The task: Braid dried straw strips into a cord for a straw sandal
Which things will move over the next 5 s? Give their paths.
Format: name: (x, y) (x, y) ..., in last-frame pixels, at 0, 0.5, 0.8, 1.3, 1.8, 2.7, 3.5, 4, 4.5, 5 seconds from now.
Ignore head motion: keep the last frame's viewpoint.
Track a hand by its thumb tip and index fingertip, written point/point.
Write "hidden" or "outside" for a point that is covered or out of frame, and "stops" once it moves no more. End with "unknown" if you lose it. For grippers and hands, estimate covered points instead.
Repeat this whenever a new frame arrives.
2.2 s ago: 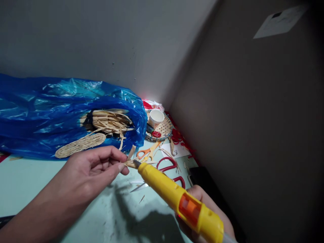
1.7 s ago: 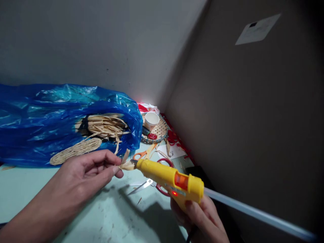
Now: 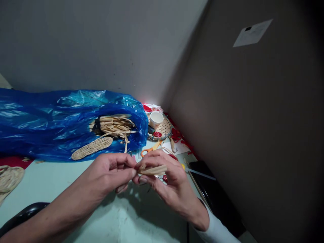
braided straw cord: (142, 171) (140, 174) (144, 174) (134, 172) (139, 171) (146, 174) (146, 175) (142, 171) (139, 161) (144, 173)
left hand: (143, 170)/(136, 178) (146, 170)/(141, 175) (147, 169)/(140, 177) (142, 169)/(138, 174) (141, 167)/(135, 171) (147, 173)/(144, 181) (140, 172)/(144, 183) (142, 162)/(142, 173) unknown
right hand: (139, 178)/(137, 173) (159, 179)/(138, 181) (159, 174)/(143, 183) (135, 186)/(137, 164) (152, 181)/(142, 178) (152, 172)/(151, 174) (151, 174)/(152, 177) (144, 169)/(146, 165) (157, 161)/(156, 156) (160, 170)/(160, 165)

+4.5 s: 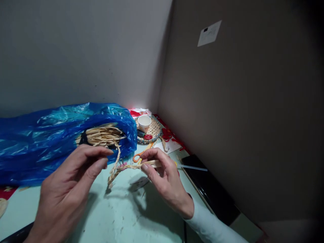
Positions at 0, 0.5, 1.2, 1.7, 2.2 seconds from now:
yellow hot glue gun: (175, 165) (175, 165) (175, 165) (175, 165) (167, 170)
braided straw cord: (124, 167) (127, 178) (124, 171) (126, 169) (122, 165)
right hand: (142, 164)/(141, 159) (142, 172)/(141, 167) (142, 186)/(130, 187) (138, 195)/(124, 194) (170, 176)/(173, 180)

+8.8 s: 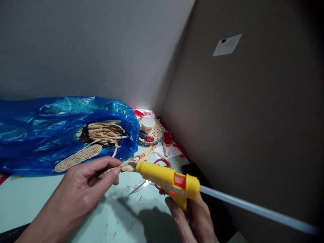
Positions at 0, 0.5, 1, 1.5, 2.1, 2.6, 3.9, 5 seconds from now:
yellow hot glue gun: (171, 182) (174, 172) (178, 178) stops
braided straw cord: (119, 168) (121, 169) (123, 173) (122, 176) (132, 181) (134, 184) (131, 179) (105, 173)
left hand: (123, 168)/(123, 172) (119, 170)/(120, 176) (123, 172)/(123, 175) (125, 176)/(129, 173) (128, 183)/(134, 182) (134, 188)/(133, 192) unknown
right hand: (169, 207)/(171, 185) (173, 173)/(171, 183) (164, 183)/(163, 169) (135, 191)/(121, 197) (147, 171)/(143, 177) (145, 173)/(143, 177) (143, 174)/(138, 180) (140, 184)/(138, 196)

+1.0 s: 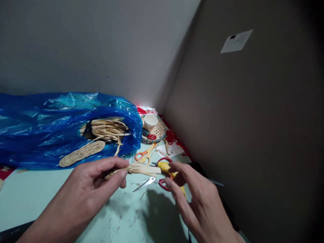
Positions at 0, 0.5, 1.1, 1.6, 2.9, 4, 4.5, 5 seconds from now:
braided straw cord: (128, 169) (127, 172) (137, 177) (139, 180) (135, 176) (109, 169) (133, 176) (140, 171)
left hand: (128, 169)/(128, 171) (129, 173)/(133, 170) (133, 179)/(138, 178) (139, 184)/(137, 188) unknown
right hand: (169, 180)/(168, 167) (140, 187)/(127, 192) (152, 168)/(148, 174) (149, 170)/(148, 174) (147, 171)/(142, 177) (144, 181)/(142, 192) (136, 179)/(132, 182) (176, 148)/(173, 164)

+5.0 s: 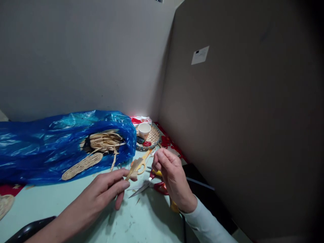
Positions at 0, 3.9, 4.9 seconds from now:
yellow hot glue gun: (161, 175) (160, 209) (151, 214)
braided straw cord: (130, 174) (108, 194) (125, 195)
left hand: (133, 178)/(128, 194) (134, 219)/outside (127, 185)/(131, 197)
right hand: (158, 150)/(158, 165) (176, 221)/(177, 226) (134, 181)/(135, 190)

